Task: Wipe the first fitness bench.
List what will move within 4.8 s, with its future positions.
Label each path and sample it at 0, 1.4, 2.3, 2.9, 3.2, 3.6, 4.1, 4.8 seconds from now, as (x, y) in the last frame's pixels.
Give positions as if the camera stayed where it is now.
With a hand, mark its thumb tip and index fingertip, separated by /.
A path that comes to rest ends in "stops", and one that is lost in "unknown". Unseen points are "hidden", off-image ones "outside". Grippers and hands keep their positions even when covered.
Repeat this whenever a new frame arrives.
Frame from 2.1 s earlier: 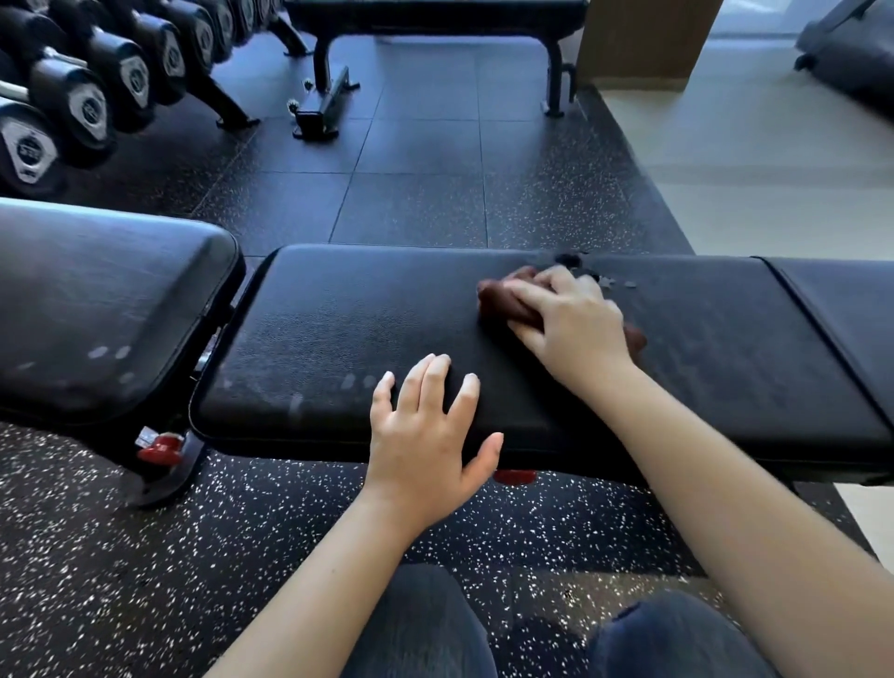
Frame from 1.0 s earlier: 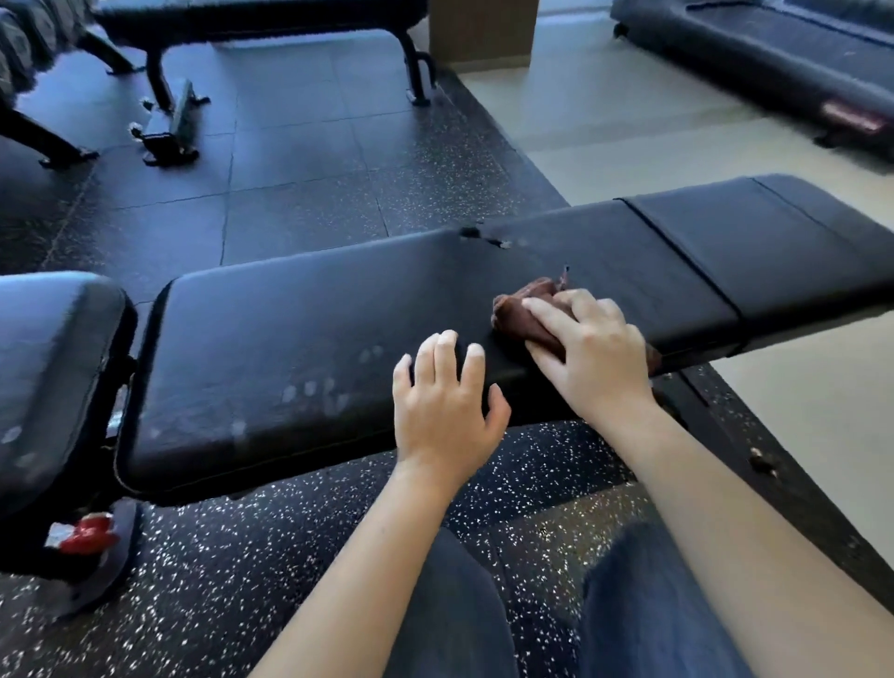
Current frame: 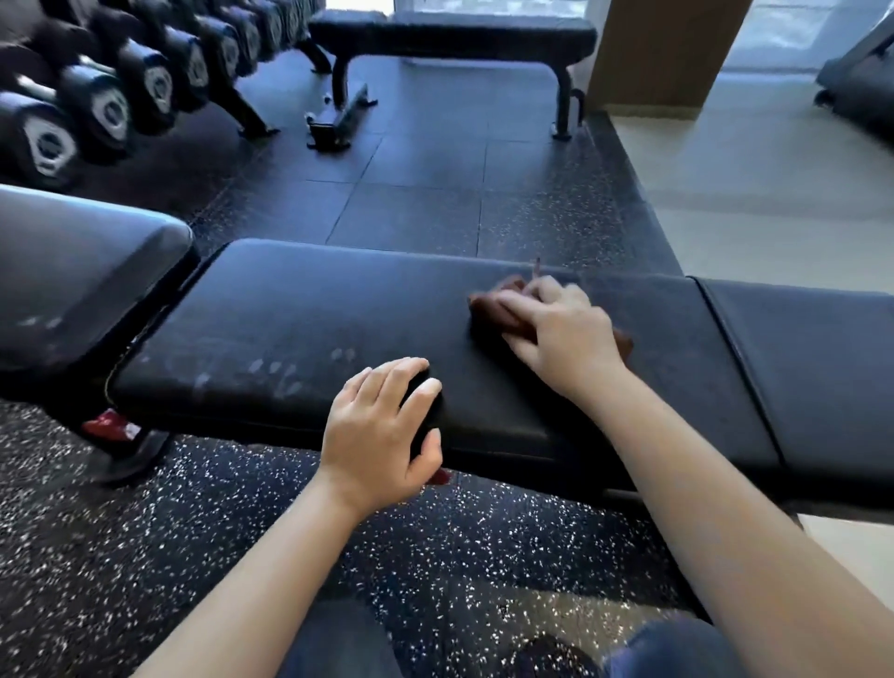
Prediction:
brown cleaning cloth: (528, 313) (692, 402) (624, 311) (614, 301) (629, 354) (581, 276) (668, 305) (698, 297)
left hand: (431, 423)/(427, 385) (544, 445)/(526, 404) (556, 431)/(539, 389) (555, 431)/(536, 389) (556, 432)/(539, 389) stops
right hand: (503, 330)/(495, 289) (643, 417)/(664, 379) (596, 309)/(590, 273) (591, 300)/(584, 269) (600, 382)/(600, 342) (554, 276)/(554, 250) (644, 296)/(651, 270) (672, 289)/(680, 268)

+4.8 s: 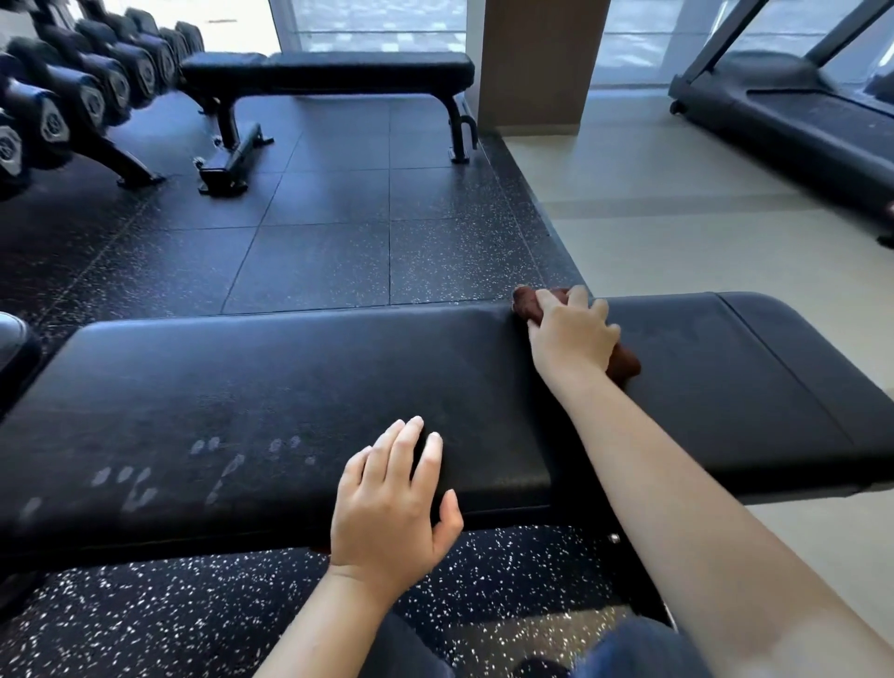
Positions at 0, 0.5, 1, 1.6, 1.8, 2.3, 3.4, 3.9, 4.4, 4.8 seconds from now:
brown cleaning cloth: (562, 322) (515, 327) (554, 398) (567, 424) (561, 434) (557, 437) (613, 335) (584, 309) (648, 371) (672, 384)
left hand: (442, 479)/(424, 436) (442, 480)/(429, 429) (439, 477)/(424, 434) (440, 477)/(424, 439) (441, 478)/(425, 441) (441, 477)/(425, 441) (614, 453)/(584, 421) stops
right hand: (537, 317)/(543, 296) (483, 332)/(482, 298) (526, 416)/(528, 385) (528, 450)/(543, 394) (534, 447)/(546, 400) (539, 459)/(544, 412) (602, 337)/(597, 300) (574, 306)/(567, 278) (637, 370)/(634, 329) (654, 395)/(651, 348)

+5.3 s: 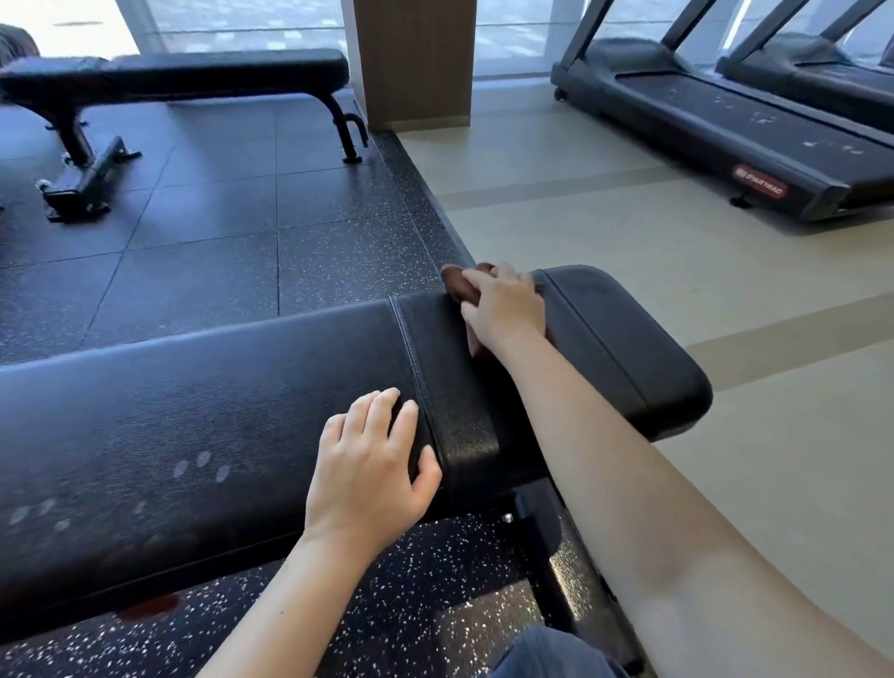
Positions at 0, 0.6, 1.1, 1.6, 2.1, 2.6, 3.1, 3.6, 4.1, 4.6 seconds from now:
brown cleaning cloth: (475, 296) (557, 375) (554, 370) (530, 296) (555, 303) (588, 348) (619, 334) (612, 299) (638, 293) (628, 290)
left hand: (420, 448)/(401, 423) (430, 449)/(408, 423) (504, 439)/(476, 406) (512, 439)/(488, 401) (513, 442)/(486, 409) (511, 441)/(487, 407) (512, 442)/(490, 407) (511, 442)/(490, 404) (510, 438)/(491, 398) (510, 437)/(497, 390)
right hand: (467, 298)/(464, 268) (550, 379)/(552, 333) (532, 391)/(536, 350) (524, 293)/(514, 266) (549, 299)/(544, 271) (575, 341)/(573, 309) (606, 337)/(598, 300) (607, 305)/(594, 274) (625, 288)/(614, 261) (628, 278)/(600, 245)

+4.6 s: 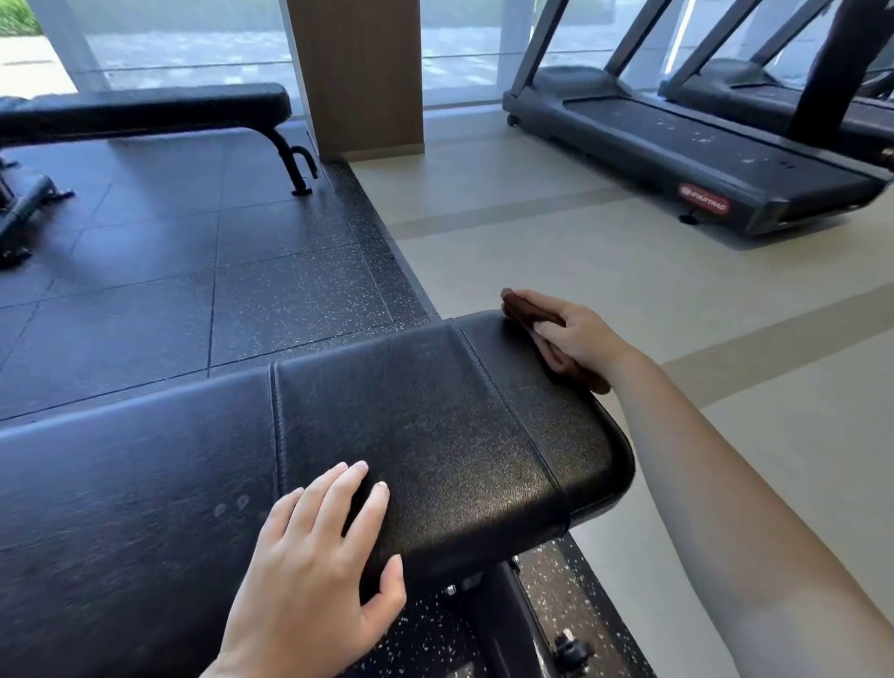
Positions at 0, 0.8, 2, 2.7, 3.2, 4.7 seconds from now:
brown cleaning cloth: (548, 340) (594, 388) (587, 500) (388, 590) (359, 589) outside
left hand: (390, 550)/(380, 484) (392, 553)/(373, 498) (389, 553)/(373, 510) (198, 627)/(222, 561) (178, 632)/(214, 559) outside
right hand: (545, 327)/(514, 291) (568, 380)/(545, 346) (595, 476)/(641, 452) (356, 560)/(407, 525) (328, 582)/(364, 526) outside

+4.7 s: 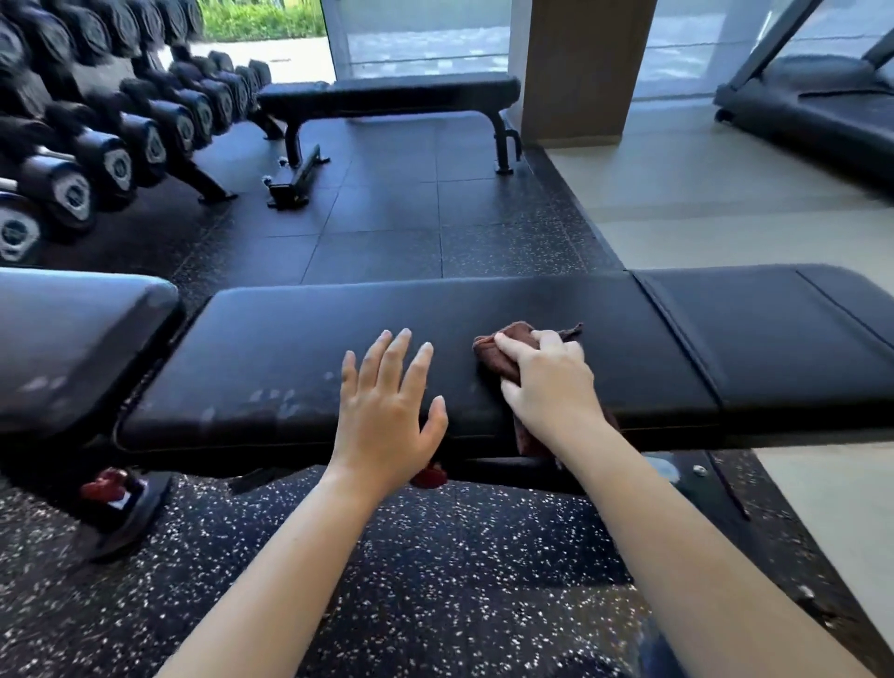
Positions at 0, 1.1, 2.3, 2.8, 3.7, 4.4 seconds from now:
brown cleaning cloth: (517, 366) (366, 387) (66, 368) outside outside outside
left hand: (436, 397)/(421, 356) (263, 413)/(264, 377) outside outside outside outside
right hand: (501, 369)/(495, 320) (344, 398)/(339, 353) (43, 369)/(61, 329) outside outside outside

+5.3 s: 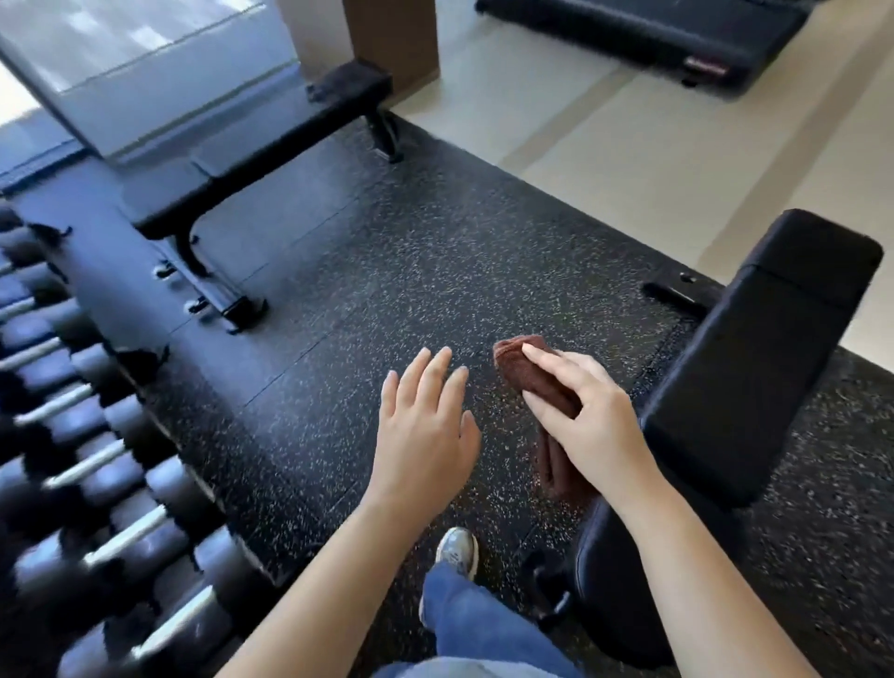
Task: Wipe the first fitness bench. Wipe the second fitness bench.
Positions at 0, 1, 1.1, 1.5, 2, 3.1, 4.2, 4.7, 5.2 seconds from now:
brown cleaning cloth: (545, 398) (704, 386) (695, 391) (727, 476) (707, 556) (575, 561) (624, 641) (610, 642) (583, 632)
left hand: (464, 412)/(456, 376) (662, 326)/(682, 324) (666, 326)/(688, 329) (723, 394)/(741, 407) (715, 461)/(723, 479) (601, 524)/(618, 553) stops
right hand: (524, 398)/(520, 347) (698, 372)/(746, 358) (689, 376)/(742, 369) (729, 461)/(791, 474) (715, 547)/(774, 587) (583, 573)/(578, 603) (642, 636)/(663, 641) (638, 643)/(658, 650) (613, 649)/(629, 671)

